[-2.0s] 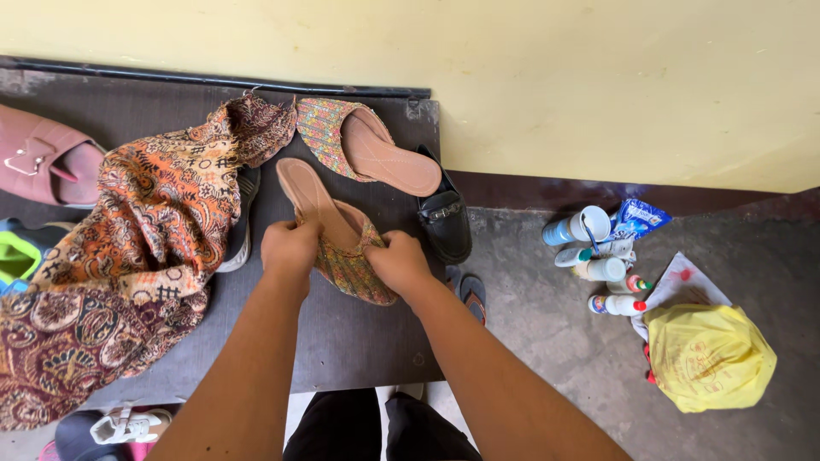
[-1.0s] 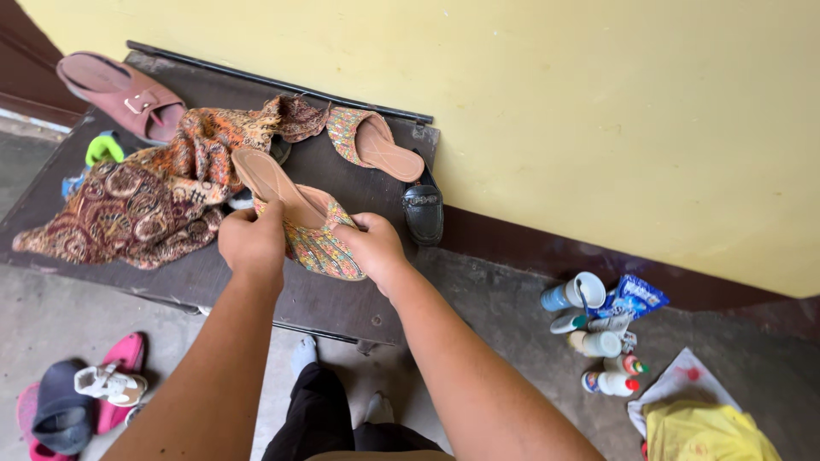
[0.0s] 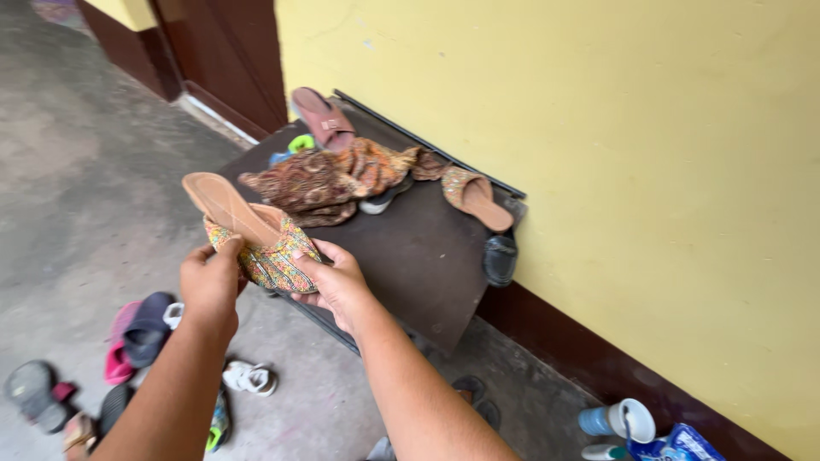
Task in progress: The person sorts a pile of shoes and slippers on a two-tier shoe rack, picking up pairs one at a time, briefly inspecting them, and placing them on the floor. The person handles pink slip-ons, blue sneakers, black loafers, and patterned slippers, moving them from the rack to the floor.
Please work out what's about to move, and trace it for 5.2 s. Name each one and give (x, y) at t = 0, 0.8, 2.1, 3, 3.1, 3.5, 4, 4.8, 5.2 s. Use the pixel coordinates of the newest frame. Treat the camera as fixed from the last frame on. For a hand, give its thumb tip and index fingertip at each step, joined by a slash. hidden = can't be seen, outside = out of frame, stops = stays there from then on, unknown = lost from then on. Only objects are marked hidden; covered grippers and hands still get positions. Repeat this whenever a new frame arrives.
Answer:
multicolored woven slipper: (254, 236) (194, 319) outside stops
black loafer: (500, 257) (500, 257) (500, 257) (500, 257) (500, 257) (500, 257) (497, 261) (488, 258) (474, 259)
left hand: (234, 237)/(234, 241) (96, 384)/(114, 393) (120, 445)/(114, 447) (337, 345)/(326, 345) (361, 332)/(351, 331) (424, 292)/(411, 290) (437, 260)/(427, 260) (469, 261)/(456, 265) (466, 268)/(455, 280)
right hand: (294, 251)/(299, 243) (141, 399)/(161, 368) (162, 430)/(181, 397) (363, 352)/(370, 333) (388, 344)/(393, 327) (440, 306)/(442, 292) (478, 292)/(510, 281) (480, 280)/(475, 287) (471, 280)/(472, 290)

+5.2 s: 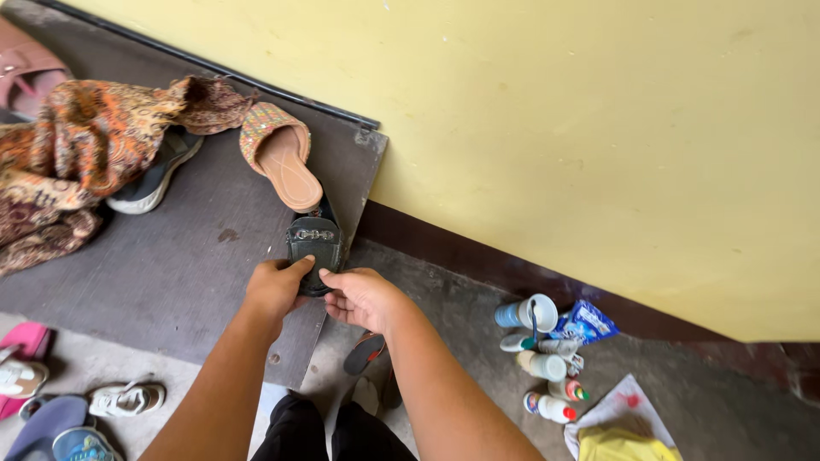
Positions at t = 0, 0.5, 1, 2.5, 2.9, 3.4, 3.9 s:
black loafer: (314, 245) (288, 267) (254, 314) outside outside outside outside
multicolored woven slipper: (279, 155) (264, 178) (250, 207) stops
left hand: (309, 256)/(306, 268) (283, 279)/(283, 299) (247, 318)/(260, 345) outside outside outside outside
right hand: (320, 272)/(326, 282) (298, 294)/(302, 305) (269, 337)/(276, 344) outside outside outside outside

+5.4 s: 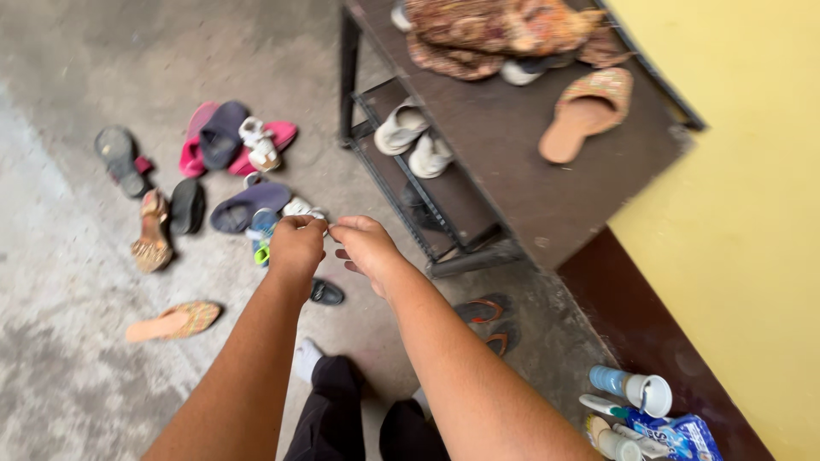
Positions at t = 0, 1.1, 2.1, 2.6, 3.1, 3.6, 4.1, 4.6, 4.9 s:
multicolored woven slipper: (587, 113) (587, 113) (587, 113) (587, 113) (587, 113) (573, 104) (582, 99) (591, 95) (590, 97)
left hand: (322, 221)/(320, 222) (602, 165)/(574, 144) (605, 77)/(585, 67) (555, 113)/(540, 105) (532, 126)/(515, 118) (517, 133)/(500, 128) (527, 134)/(500, 124) (535, 122)/(521, 121) (536, 121)/(521, 118)
right hand: (332, 228)/(338, 221) (620, 185)/(614, 165) (618, 93)/(618, 89) (563, 127)/(562, 127) (533, 143)/(538, 144) (523, 143)/(529, 141) (534, 138)/(546, 134) (548, 125)/(569, 126) (547, 126)/(569, 126)

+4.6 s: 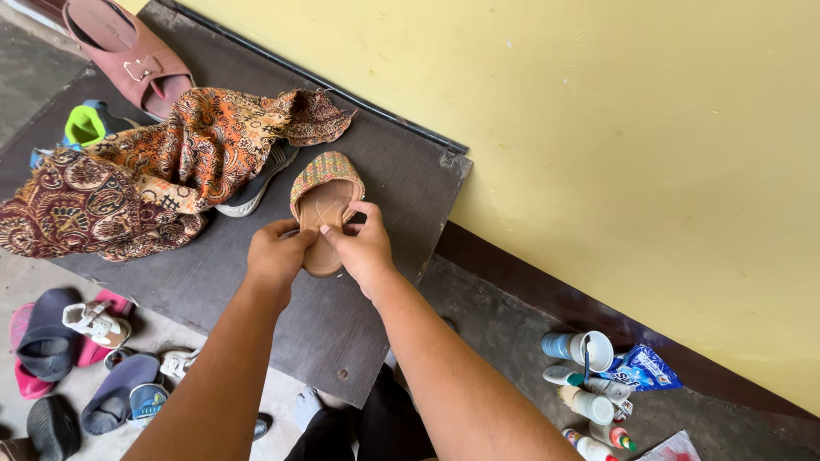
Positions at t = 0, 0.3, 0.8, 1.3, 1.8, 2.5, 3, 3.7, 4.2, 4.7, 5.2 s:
multicolored woven slipper: (325, 207) (320, 211) (314, 219) (302, 235) (294, 270) (193, 386) (127, 441) (123, 446) (138, 431) outside outside
left hand: (312, 230)/(304, 226) (305, 238)/(296, 232) (293, 258)/(283, 248) (278, 290)/(270, 277) (282, 363)/(269, 345) outside outside outside outside outside outside
right hand: (324, 229)/(353, 204) (317, 240)/(348, 213) (304, 264)/(341, 231) (291, 296)/(327, 256) (299, 371)/(336, 311) outside/(214, 445) outside outside outside outside outside

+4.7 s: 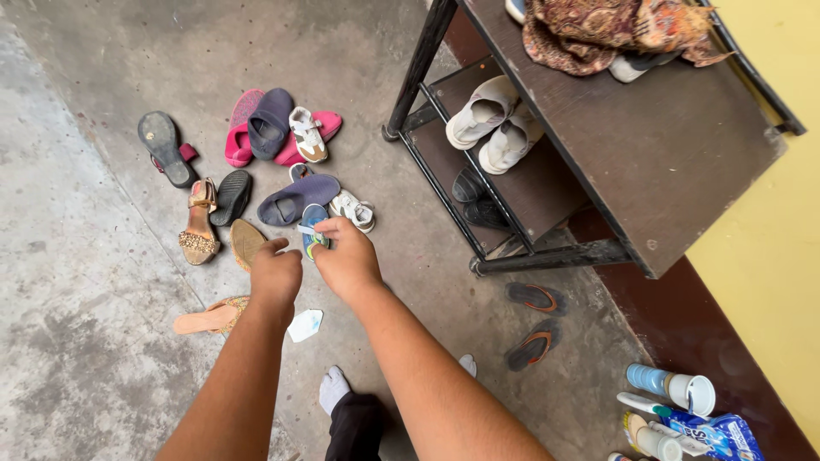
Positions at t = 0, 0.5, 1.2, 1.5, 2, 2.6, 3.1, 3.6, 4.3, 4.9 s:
orange and maroon patterned cloth: (615, 31) (615, 31) (615, 31) (615, 31) (615, 31) (615, 31) outside outside (780, 13) outside
left hand: (296, 256)/(286, 242) (365, 251)/(350, 236) (507, 236)/(487, 224) (538, 221)/(519, 210) (555, 155)/(538, 147) (587, 94)/(569, 80) (565, 86)/(553, 46) (622, 4)/(612, 14) (663, 55)/outside outside
right hand: (314, 248)/(319, 228) (380, 257)/(382, 235) (546, 252)/(543, 231) (587, 228)/(584, 209) (607, 166)/(605, 152) (615, 110)/(612, 100) (617, 93)/(612, 84) (656, 47)/(632, 61) outside (807, 67)/(811, 63)

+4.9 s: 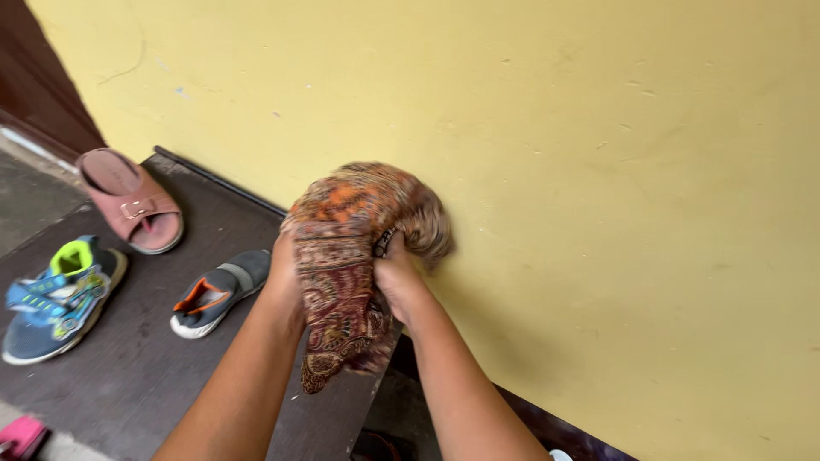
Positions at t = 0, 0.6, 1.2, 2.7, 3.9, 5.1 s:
orange and maroon patterned cloth: (356, 256) (345, 331) (346, 319) stops
gray shoe with orange lining: (220, 293) (220, 293) (225, 291) (229, 326) outside outside
left hand: (314, 219)/(334, 210) (274, 330)/(261, 307) (205, 337)/(184, 319) (197, 360)/(179, 367) outside outside
right hand: (356, 256)/(379, 230) (328, 308)/(347, 277) (225, 352)/(249, 315) (237, 350)/(244, 338) outside outside

